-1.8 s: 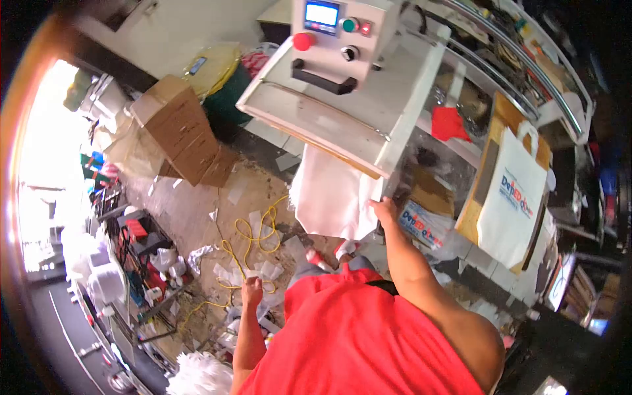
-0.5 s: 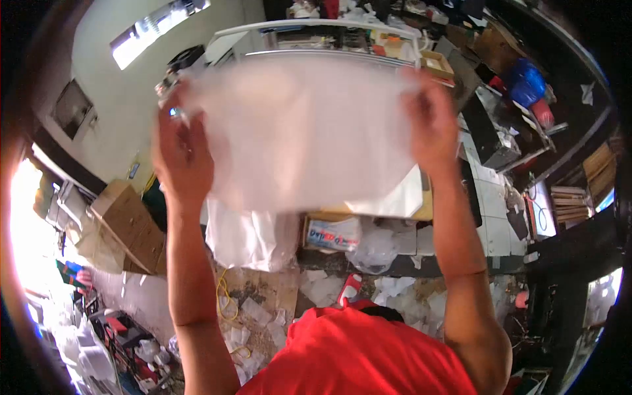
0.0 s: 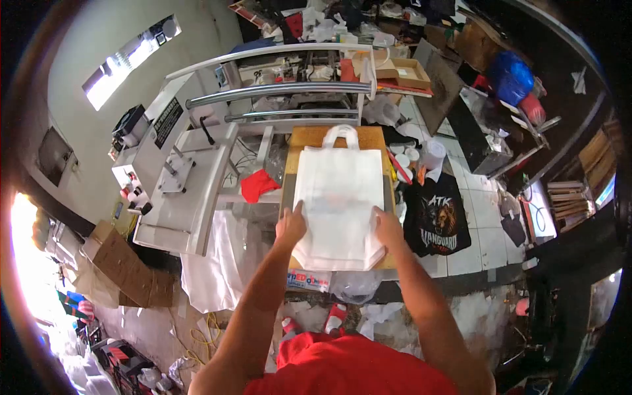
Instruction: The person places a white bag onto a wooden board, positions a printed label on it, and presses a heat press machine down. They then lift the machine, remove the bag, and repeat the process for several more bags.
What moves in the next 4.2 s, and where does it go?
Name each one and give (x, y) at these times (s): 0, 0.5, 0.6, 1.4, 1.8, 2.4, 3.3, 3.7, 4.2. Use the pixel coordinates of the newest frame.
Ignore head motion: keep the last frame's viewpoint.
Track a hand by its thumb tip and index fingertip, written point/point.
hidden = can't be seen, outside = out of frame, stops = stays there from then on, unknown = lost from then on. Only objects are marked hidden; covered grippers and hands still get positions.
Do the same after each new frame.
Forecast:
printed logo transfer sheet: (308, 280) (308, 280) (308, 280) (308, 280) (299, 274) (308, 283) (335, 198) stops
left hand: (299, 212)/(299, 201) (297, 222)/(296, 209) (298, 223)/(295, 209) (236, 364)/(234, 358) (231, 373)/(230, 370) (274, 313)/(272, 301) (303, 192)/(294, 183) (303, 210)/(301, 198) (300, 211)/(298, 197)
right hand: (377, 215)/(376, 206) (379, 223)/(377, 211) (378, 224)/(378, 213) (315, 277)/(319, 271) (321, 270)/(323, 266) (315, 291)/(311, 284) (367, 211)/(370, 200) stops

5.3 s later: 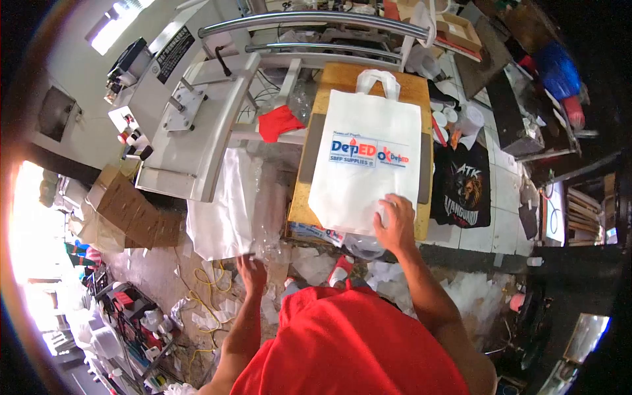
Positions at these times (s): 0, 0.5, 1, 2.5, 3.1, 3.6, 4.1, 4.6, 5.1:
sliding heat press head: (186, 120) (186, 120) (186, 120) (201, 115) (285, 119) (372, 134) (352, 115) (344, 104) (331, 139)
white tote bag: (223, 207) (223, 207) (223, 207) (223, 207) (223, 207) (223, 207) (223, 207) (222, 224) (216, 231)
left hand: (255, 258)/(253, 252) (260, 295)/(258, 293) (260, 288)/(258, 288) (162, 154)/(158, 151) (269, 183)/(263, 170) (254, 243)/(255, 235) (194, 222)/(186, 217) (193, 221)/(189, 221) (184, 234)/(186, 230)
right hand: (379, 211)/(384, 196) (380, 182)/(386, 164) (369, 206)/(374, 188) (361, 271)/(366, 269) (265, 203)/(268, 175) (329, 197)/(358, 178) (351, 177)/(375, 174) (365, 178)/(390, 174) (266, 262)/(278, 259)

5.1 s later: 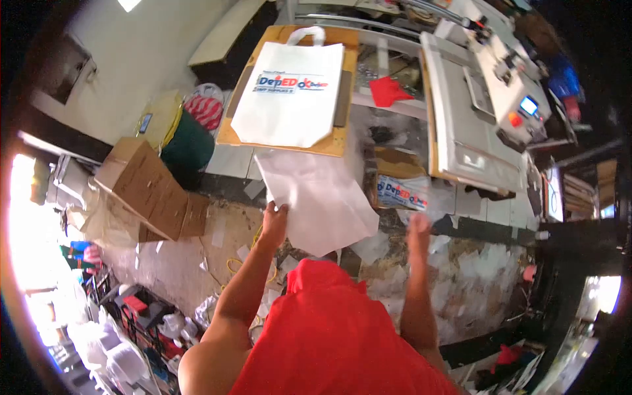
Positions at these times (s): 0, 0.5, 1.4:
white tote bag: (316, 199) (331, 267) outside
left hand: (285, 202)/(282, 198) (286, 247)/(284, 225) outside
right hand: (418, 216)/(417, 215) (391, 270)/(395, 255) outside

